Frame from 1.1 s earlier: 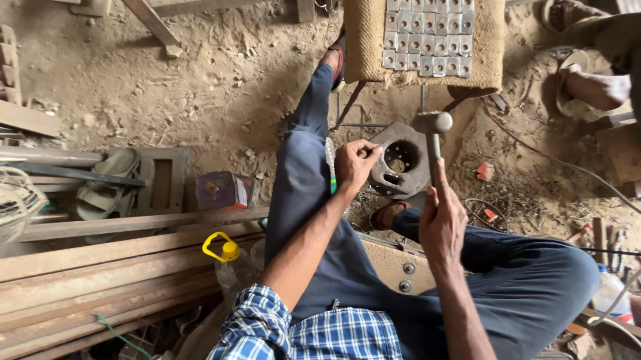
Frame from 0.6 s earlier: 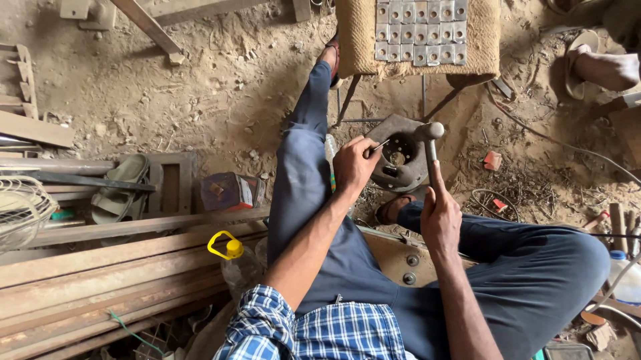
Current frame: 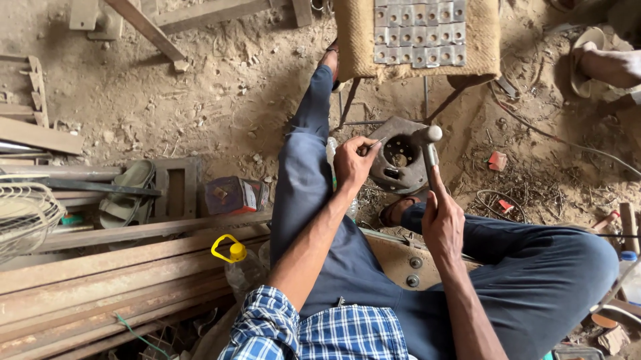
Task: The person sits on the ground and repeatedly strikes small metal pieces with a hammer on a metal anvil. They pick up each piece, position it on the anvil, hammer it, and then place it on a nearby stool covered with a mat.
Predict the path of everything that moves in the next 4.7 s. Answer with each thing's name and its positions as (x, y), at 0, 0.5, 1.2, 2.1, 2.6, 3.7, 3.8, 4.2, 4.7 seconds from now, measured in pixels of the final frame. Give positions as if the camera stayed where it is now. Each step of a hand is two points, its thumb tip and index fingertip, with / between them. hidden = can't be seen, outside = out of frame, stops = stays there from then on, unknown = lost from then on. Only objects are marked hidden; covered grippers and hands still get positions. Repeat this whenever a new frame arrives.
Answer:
ball-peen hammer: (432, 157) (416, 150) (431, 162) (427, 159) (428, 154) (440, 163) stops
right hand: (429, 191)/(437, 162) (419, 183)/(422, 153) (430, 196)/(441, 169) (423, 197)/(437, 167) (432, 188)/(439, 161) (442, 200)/(450, 169) (440, 198)/(449, 169) stops

